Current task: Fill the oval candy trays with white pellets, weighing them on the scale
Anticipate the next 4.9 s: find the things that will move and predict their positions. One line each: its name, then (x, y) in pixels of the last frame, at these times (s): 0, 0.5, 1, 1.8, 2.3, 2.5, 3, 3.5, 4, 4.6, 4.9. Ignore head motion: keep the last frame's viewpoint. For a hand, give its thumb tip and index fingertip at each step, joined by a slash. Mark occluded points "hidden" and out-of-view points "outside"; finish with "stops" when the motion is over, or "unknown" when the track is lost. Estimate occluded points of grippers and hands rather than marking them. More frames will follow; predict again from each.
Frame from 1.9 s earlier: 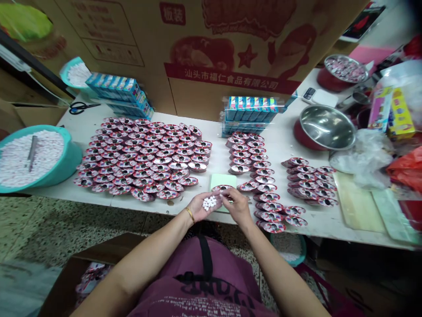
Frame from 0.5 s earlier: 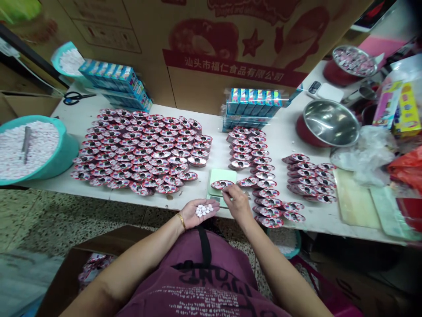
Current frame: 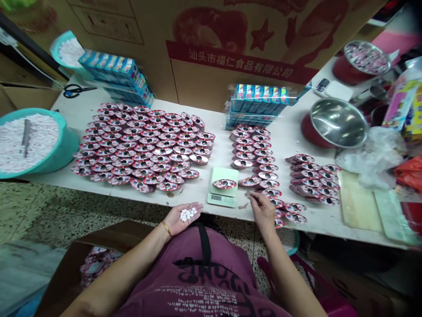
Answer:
oval candy tray: (225, 184) (225, 184) (225, 184) (225, 184) (225, 184) (225, 184) (203, 187) (189, 185) stops
oval candy tray: (250, 181) (250, 181) (250, 181) (250, 181) (250, 181) (250, 181) (250, 181) (247, 181) (224, 183) stops
handful of white pellets: (188, 214) (189, 211) (195, 218) (191, 220) (185, 217) (180, 216) (174, 218) (181, 209) (197, 205) (198, 219) (197, 216)
left hand: (190, 206)/(198, 203) (190, 204)/(198, 201) (200, 209)/(207, 208) (194, 211)/(202, 210) (187, 210)/(196, 207) (182, 209)/(190, 206) (176, 209)/(184, 206) (183, 201)/(191, 198) (196, 194)/(206, 195) (203, 209)/(206, 211) (201, 206)/(210, 207)
right hand: (252, 198)/(249, 194) (236, 190)/(230, 186) (205, 219)/(199, 215) (229, 186)/(226, 182) (237, 189)/(239, 178) (229, 191)/(231, 175) (205, 192)/(203, 182) (253, 185)/(248, 177) (225, 190)/(221, 181) (208, 219)/(203, 217) (230, 196)/(226, 194)

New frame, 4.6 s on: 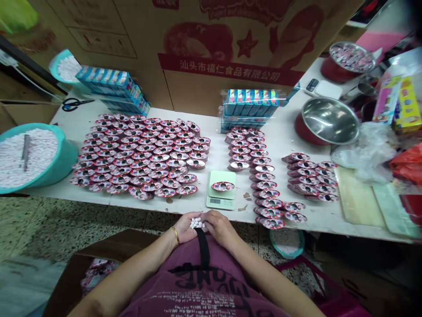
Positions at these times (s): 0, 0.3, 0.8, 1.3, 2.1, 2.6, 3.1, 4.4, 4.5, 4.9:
oval candy tray: (223, 187) (223, 187) (219, 180) (203, 132) stops
oval candy tray: (239, 166) (239, 166) (239, 166) (239, 166) (221, 183) stops
handful of white pellets: (196, 224) (195, 221) (182, 216) (157, 221) (188, 208) (187, 225) (193, 224) (195, 221) (195, 222) (198, 207)
left hand: (202, 214)/(205, 216) (200, 210)/(208, 211) (185, 206)/(188, 209) (160, 212)/(162, 211) (189, 200)/(196, 199) (192, 214)/(199, 214) (197, 214)/(200, 216) (199, 210)/(206, 212) (200, 211)/(205, 213) (202, 200)/(211, 199)
right hand: (207, 223)/(201, 222) (227, 199)/(223, 198) (222, 181)/(218, 173) (212, 136)/(210, 131) (225, 188)/(223, 188) (197, 227)/(192, 224) (204, 222)/(197, 220) (202, 226)/(197, 220) (203, 225)/(198, 219) (224, 195)/(220, 192)

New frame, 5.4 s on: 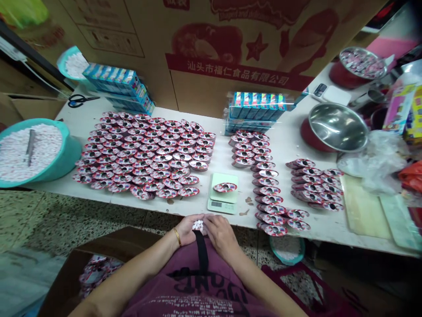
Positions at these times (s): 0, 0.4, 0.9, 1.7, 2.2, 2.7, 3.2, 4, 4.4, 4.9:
oval candy tray: (226, 188) (226, 188) (226, 188) (226, 188) (226, 188) (226, 188) (226, 188) (224, 187) (200, 172) (198, 173)
handful of white pellets: (198, 226) (198, 229) (205, 217) (198, 225) (199, 226) (197, 223) (201, 230) (198, 228) (184, 227) (193, 222)
left hand: (204, 215)/(210, 215) (205, 217)/(210, 220) (209, 207)/(216, 209) (204, 216)/(213, 216) (205, 217)/(209, 219) (202, 213)/(210, 214) (207, 217)/(209, 225) (202, 215)/(213, 221) (187, 213)/(198, 217) (199, 211)/(200, 216)
right hand: (209, 229)/(204, 219) (206, 231)/(200, 225) (219, 211)/(213, 207) (203, 232)/(199, 227) (206, 231)/(201, 226) (221, 206)/(216, 199) (206, 230)/(204, 228) (228, 192)/(227, 181) (205, 177)/(202, 168) (276, 240)/(278, 231)

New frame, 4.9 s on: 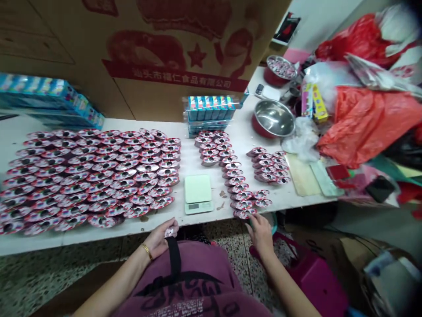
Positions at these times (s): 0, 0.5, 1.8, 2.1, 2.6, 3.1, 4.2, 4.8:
oval candy tray: (246, 214) (203, 195) (192, 191) (192, 191) (192, 190) (195, 189) stops
handful of white pellets: (169, 232) (176, 224) (179, 224) (176, 227) (173, 228) (177, 231) (172, 231) (163, 231)
left hand: (174, 219)/(176, 224) (180, 218)/(181, 217) (177, 213)/(185, 214) (173, 217)/(181, 216) (170, 217)/(179, 216) (174, 219)/(182, 220) (171, 222)/(178, 219) (164, 227)/(168, 220)
right hand: (247, 222)/(247, 214) (209, 200)/(207, 200) (196, 192)/(192, 191) (198, 190)/(194, 189) (196, 190)/(193, 189) (183, 228)/(176, 224) (213, 199)/(209, 196) (204, 196)/(203, 184)

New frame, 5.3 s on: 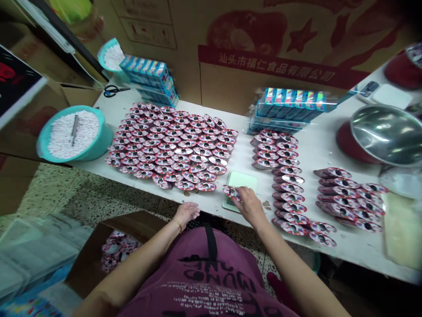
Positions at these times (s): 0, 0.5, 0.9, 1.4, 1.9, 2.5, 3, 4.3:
oval candy tray: (233, 192) (198, 196) (176, 191) stops
oval candy tray: (291, 228) (291, 228) (291, 228) (272, 216) (198, 194) stops
oval candy tray: (292, 217) (292, 217) (292, 217) (292, 217) (292, 217) (292, 217) (292, 217) (277, 217)
left hand: (197, 208)/(197, 205) (186, 199)/(187, 194) (184, 205)/(184, 201) (213, 207)/(215, 204) (206, 207)/(206, 204) (208, 204)/(208, 200) (231, 194)/(228, 191) (216, 213)/(214, 214)
right hand: (234, 198)/(233, 188) (202, 203)/(198, 194) (254, 222)/(253, 212) (278, 224)/(274, 221) (262, 203)/(261, 197) (265, 201)/(265, 193) (262, 202)/(262, 193) (283, 222)/(279, 221)

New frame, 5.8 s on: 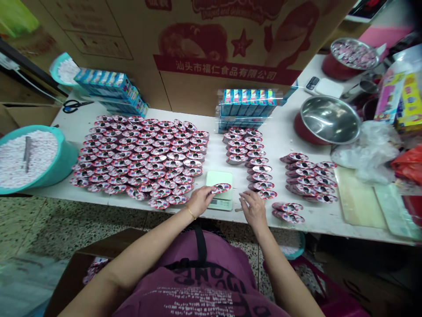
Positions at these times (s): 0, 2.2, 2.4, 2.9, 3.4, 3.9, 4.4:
handful of white pellets: hidden (98, 185) (146, 205) (201, 217) (200, 209) (195, 220) (198, 222)
left hand: (214, 195)/(218, 191) (97, 175)/(96, 174) (154, 197)/(157, 195) (204, 208)/(206, 208) (201, 201)/(204, 201) (197, 212)/(201, 212) (202, 213)/(206, 214)
right hand: (242, 200)/(240, 195) (121, 215)/(122, 205) (143, 213)/(141, 204) (207, 221)/(205, 221) (226, 188)/(221, 185) (233, 215)/(231, 213) (216, 205)/(211, 192)

